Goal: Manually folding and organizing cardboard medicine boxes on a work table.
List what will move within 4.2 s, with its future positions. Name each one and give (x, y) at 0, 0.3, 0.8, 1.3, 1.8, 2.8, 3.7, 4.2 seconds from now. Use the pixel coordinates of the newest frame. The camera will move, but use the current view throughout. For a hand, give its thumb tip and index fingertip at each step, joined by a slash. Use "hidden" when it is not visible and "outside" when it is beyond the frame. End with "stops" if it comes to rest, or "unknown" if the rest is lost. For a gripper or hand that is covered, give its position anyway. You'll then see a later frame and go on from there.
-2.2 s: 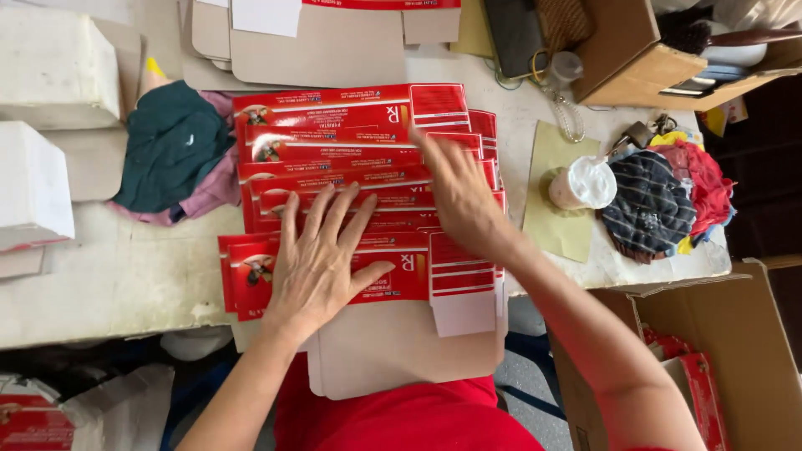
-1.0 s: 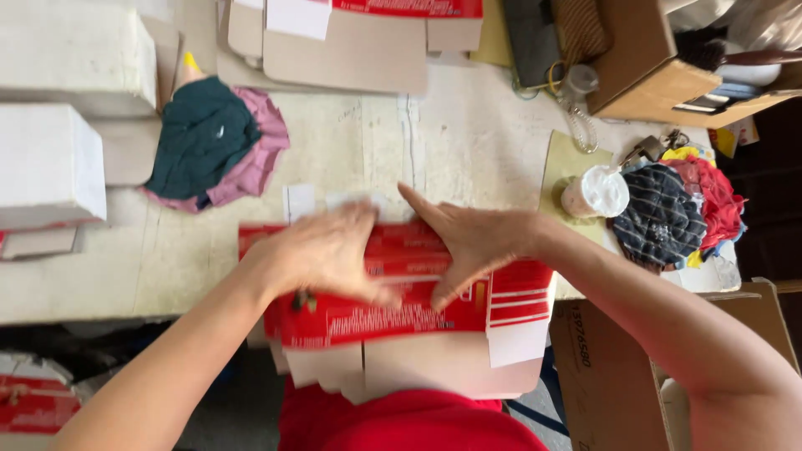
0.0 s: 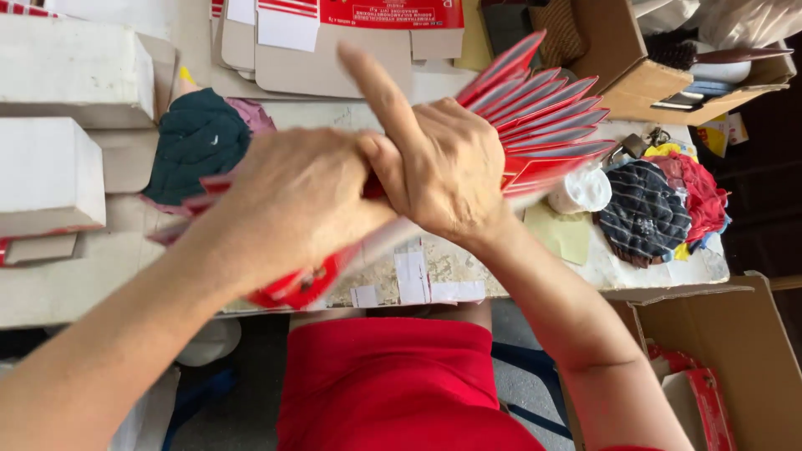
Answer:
stack of red folded medicine boxes: (382, 194) (373, 205) (364, 180) (347, 175) (357, 179) (410, 218) (355, 163) (353, 150)
left hand: (396, 210)/(365, 196) (382, 235)/(349, 206) (261, 264)/(252, 102) (244, 242)/(171, 93) (285, 265)/(146, 107) (341, 298)/(296, 231) (275, 247)/(167, 189) (255, 248)/(159, 203)
right hand: (355, 148)/(362, 54) (412, 177)/(408, 89) (465, 234)/(474, 57) (480, 228)/(486, 69) (486, 241)/(500, 74) (468, 216)/(454, 131) (468, 217)/(484, 53) (474, 215)/(506, 42)

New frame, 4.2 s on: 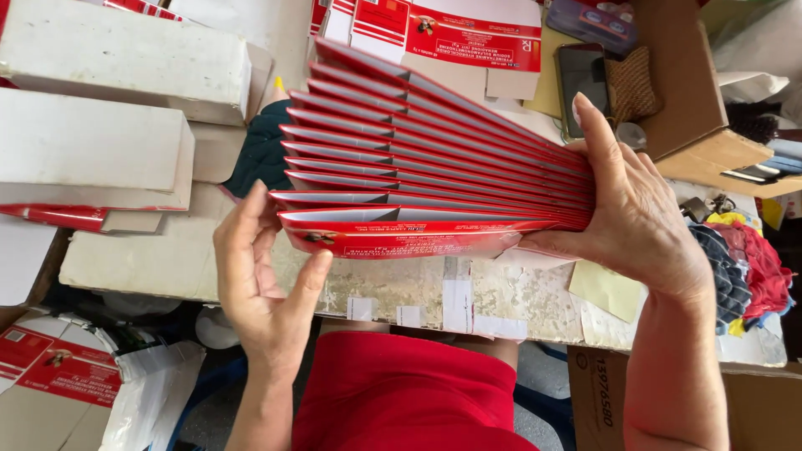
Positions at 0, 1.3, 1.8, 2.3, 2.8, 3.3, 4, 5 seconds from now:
stack of red folded medicine boxes: (432, 175) (429, 166) (426, 170) (433, 174) (442, 218) (442, 200) (446, 196) (438, 204)
green and pink cloth bundle: (261, 148) (261, 148) (261, 148) (261, 148) (261, 148) (263, 148) (350, 202) (263, 207)
left hand: (329, 249)/(261, 196) (209, 122)/(276, 139) (240, 78)/(312, 72) (355, 222)/(331, 129) (291, 172)/(295, 114) (255, 152)/(259, 134) (390, 231)/(376, 210) (223, 169)/(217, 162)
right hand: (528, 252)/(590, 100) (517, 240)/(598, 97) (515, 238)/(602, 93) (518, 237)/(597, 87) (534, 270)/(590, 121) (531, 258)/(591, 116) (512, 258)/(565, 112) (520, 265)/(580, 131)

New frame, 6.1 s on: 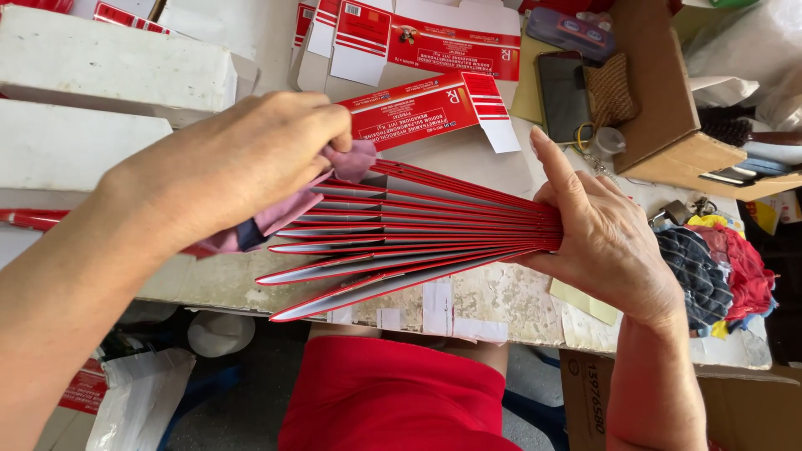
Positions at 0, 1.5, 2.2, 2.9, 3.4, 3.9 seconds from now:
stack of red folded medicine boxes: (420, 228) (458, 171) (454, 169) (444, 175) (445, 194) (453, 211)
green and pink cloth bundle: (286, 194) (302, 215) stops
left hand: (335, 161)/(335, 157) (477, 223)/(489, 127) (475, 220)/(486, 122) (459, 216)/(481, 140) (352, 249)/(323, 126) (395, 234)/(361, 180)
right hand: (508, 264)/(547, 130) (587, 258)/(674, 230) (658, 256)/(708, 220) (564, 240)/(745, 156) (545, 265)/(596, 122) (541, 258)/(577, 97)

